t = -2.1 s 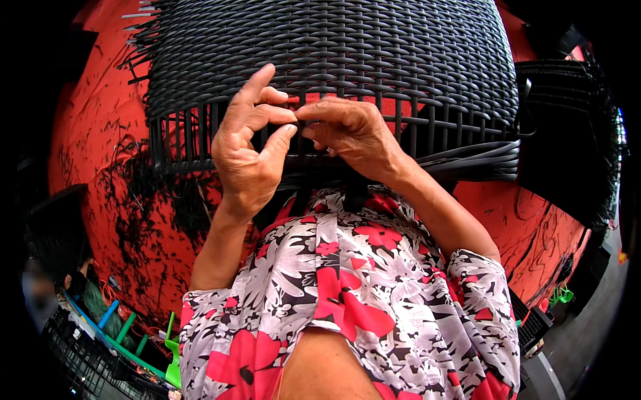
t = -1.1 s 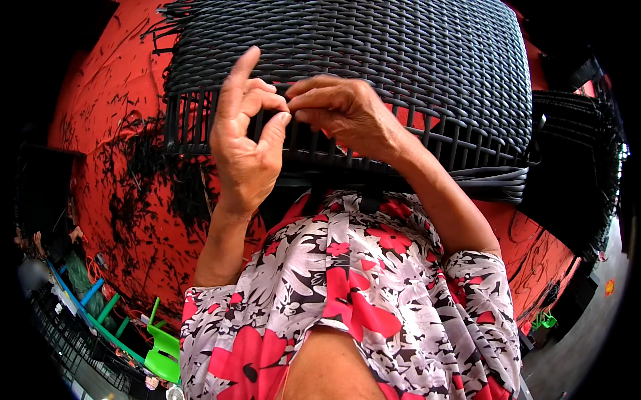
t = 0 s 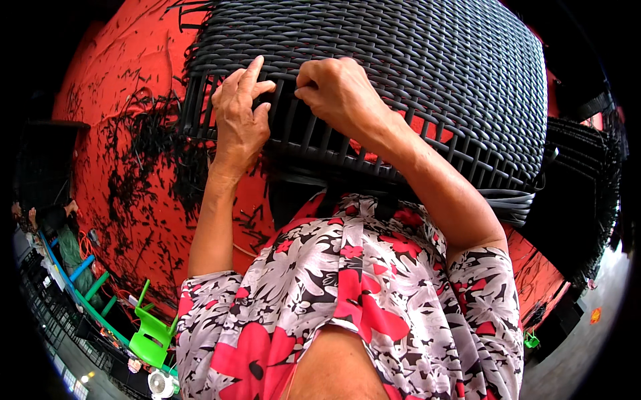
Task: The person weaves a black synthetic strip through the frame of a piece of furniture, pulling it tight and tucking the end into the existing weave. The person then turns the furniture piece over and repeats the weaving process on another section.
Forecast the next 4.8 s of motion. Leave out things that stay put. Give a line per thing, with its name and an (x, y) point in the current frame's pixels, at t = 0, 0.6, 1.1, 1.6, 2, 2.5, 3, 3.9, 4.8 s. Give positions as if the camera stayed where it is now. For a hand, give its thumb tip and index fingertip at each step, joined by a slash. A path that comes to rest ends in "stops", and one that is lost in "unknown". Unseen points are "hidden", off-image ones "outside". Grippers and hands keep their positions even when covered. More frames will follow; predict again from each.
black synthetic weaving strip: (433, 144) (405, 131) (392, 119) (374, 116) (372, 109) (331, 97) (406, 137) (390, 139) (377, 125)
left hand: (263, 101)/(273, 73) (229, 90)/(214, 43) (231, 95)/(230, 57) (211, 92)/(209, 63) (218, 85)/(217, 46) (112, 75)/(114, 77) (168, 82)/(172, 82) (143, 97)/(145, 99) (145, 86)/(148, 88)
right hand: (305, 90)/(307, 89) (259, 96)/(260, 88) (257, 87)/(256, 80) (248, 87)/(249, 83) (237, 77)/(242, 72) (396, 87)/(392, 70) (538, 184)/(541, 176) (523, 209)/(525, 189) (514, 167)/(516, 182)

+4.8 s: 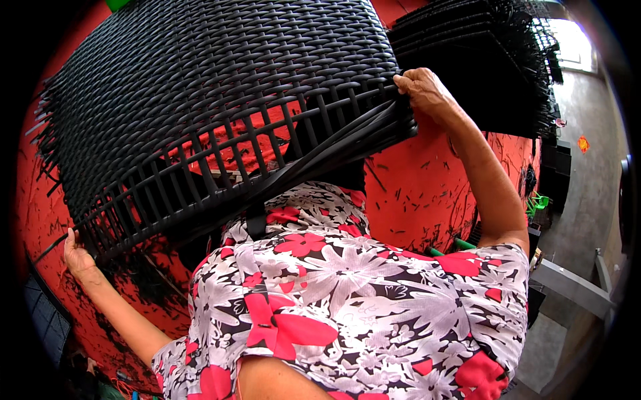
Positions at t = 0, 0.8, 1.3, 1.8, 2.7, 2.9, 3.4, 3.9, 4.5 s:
black synthetic weaving strip: (240, 138) (250, 138) (247, 135) (240, 140) (246, 132) (245, 110) (208, 127) stops
left hand: (68, 230)/(71, 230) (71, 250)/(76, 250) (80, 257)/(83, 257) (41, 239)/(44, 235) (212, 155)/(205, 153) (206, 129)/(201, 130) (178, 182)/(159, 176) (138, 182)/(119, 180) (356, 129)/(366, 109)
right hand: (391, 80)/(404, 93) (400, 94)/(396, 85) (387, 91)/(378, 85) (385, 103)/(384, 81) (349, 107)/(348, 104) (343, 82)/(341, 79) (290, 136)/(271, 121) (281, 145)/(262, 124) (422, 128)/(437, 112)

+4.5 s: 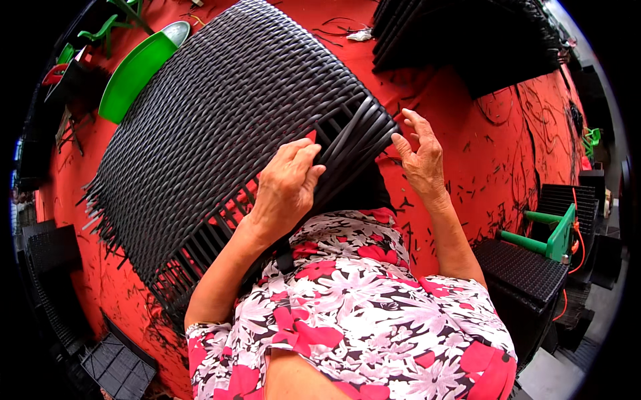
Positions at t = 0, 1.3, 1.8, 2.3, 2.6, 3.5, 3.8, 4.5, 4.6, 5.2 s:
black synthetic weaving strip: hidden (371, 107) (282, 176) (149, 114) (386, 119) (424, 93) (409, 91) (391, 114) (395, 118) (375, 123)
left hand: (318, 169)/(317, 151) (362, 131)/(360, 123) (125, 301)/(111, 250) (122, 327)/(131, 320) (195, 269)/(201, 271) (376, 217)/(370, 216) (334, 146)/(337, 133) (354, 138)/(353, 119) (356, 141)/(354, 122) (347, 131)/(354, 111)
right hand: (393, 135)/(405, 113) (401, 112)/(394, 85) (181, 324)/(176, 314) (220, 39)/(196, 36) (515, 56)/(515, 58) (393, 214)/(388, 208) (436, 132)/(437, 131) (405, 109)/(398, 109) (406, 113)/(397, 113) (394, 130)/(375, 124)

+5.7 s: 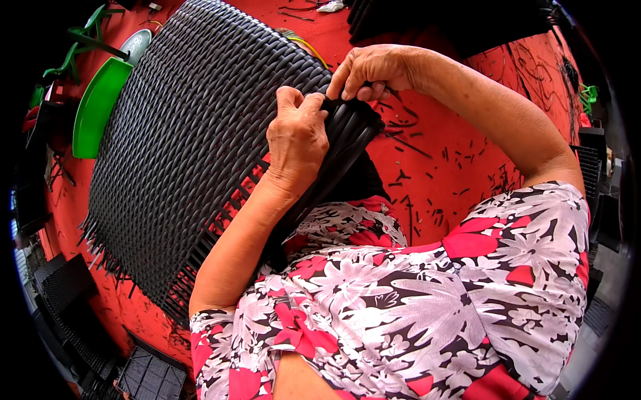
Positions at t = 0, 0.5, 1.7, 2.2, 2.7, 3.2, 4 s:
black synthetic weaving strip: (329, 98) (329, 98) (360, 59) (347, 42) (373, 57) (351, 62) (303, 114)
left hand: (319, 111)/(319, 99) (316, 107)/(309, 104) (280, 116)/(284, 118) (305, 133)/(280, 103) (310, 130)/(282, 92) (256, 147)/(236, 117) (256, 169)/(229, 135)
right hand: (346, 98)/(330, 98) (341, 99)/(329, 98) (317, 109)/(314, 111) (331, 100)/(331, 98) (325, 109)/(323, 108) (290, 132)/(288, 132) (310, 66)/(304, 61)

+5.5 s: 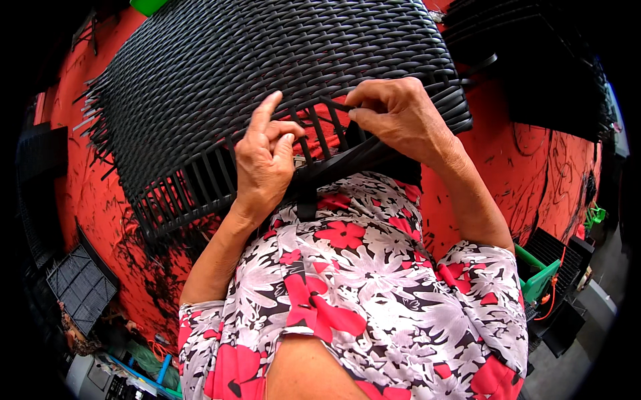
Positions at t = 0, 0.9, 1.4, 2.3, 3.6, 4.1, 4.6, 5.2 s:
black synthetic weaving strip: (446, 84) (419, 89) (391, 94) (392, 99) (371, 105) (316, 125) (332, 120) (308, 122)
left hand: (289, 132)/(277, 92) (257, 146)/(241, 108) (251, 154)/(222, 102) (254, 157)/(225, 112) (233, 158)/(204, 110) (210, 165)/(173, 125) (199, 169)/(167, 144) (197, 175)/(170, 141)
right hand: (356, 113)/(350, 104) (318, 124)/(314, 119) (282, 146)/(269, 131) (284, 143)/(280, 145) (261, 132)/(264, 127) (253, 65)/(258, 61) (226, 149)/(225, 146) (206, 158)/(199, 155)

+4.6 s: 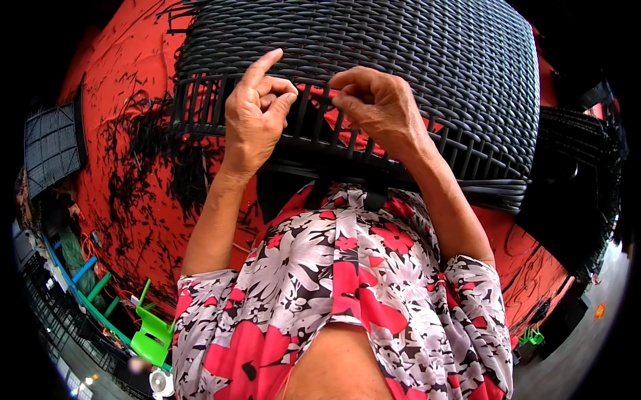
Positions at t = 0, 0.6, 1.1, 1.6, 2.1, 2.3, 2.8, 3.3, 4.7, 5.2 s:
black synthetic weaving strip: (436, 138) (415, 126) (405, 122) (399, 120) (373, 112) (377, 110) (357, 109) (352, 107) (390, 113) (410, 125)
left hand: (294, 94)/(280, 52) (281, 97)/(281, 51) (246, 86)/(248, 54) (265, 95)/(267, 56) (221, 88)/(209, 54) (233, 87)/(235, 51) (204, 80)/(190, 37) (203, 91)/(207, 58) (189, 85)/(184, 62) (168, 98)/(167, 85)
right hand: (337, 96)/(335, 94) (306, 90)/(299, 83) (293, 89)/(297, 87) (285, 90)/(282, 86) (259, 86)/(263, 79) (264, 79)/(266, 80) (229, 89)/(226, 82) (229, 80)/(228, 76) (208, 85)/(208, 83) (542, 136)/(545, 113)

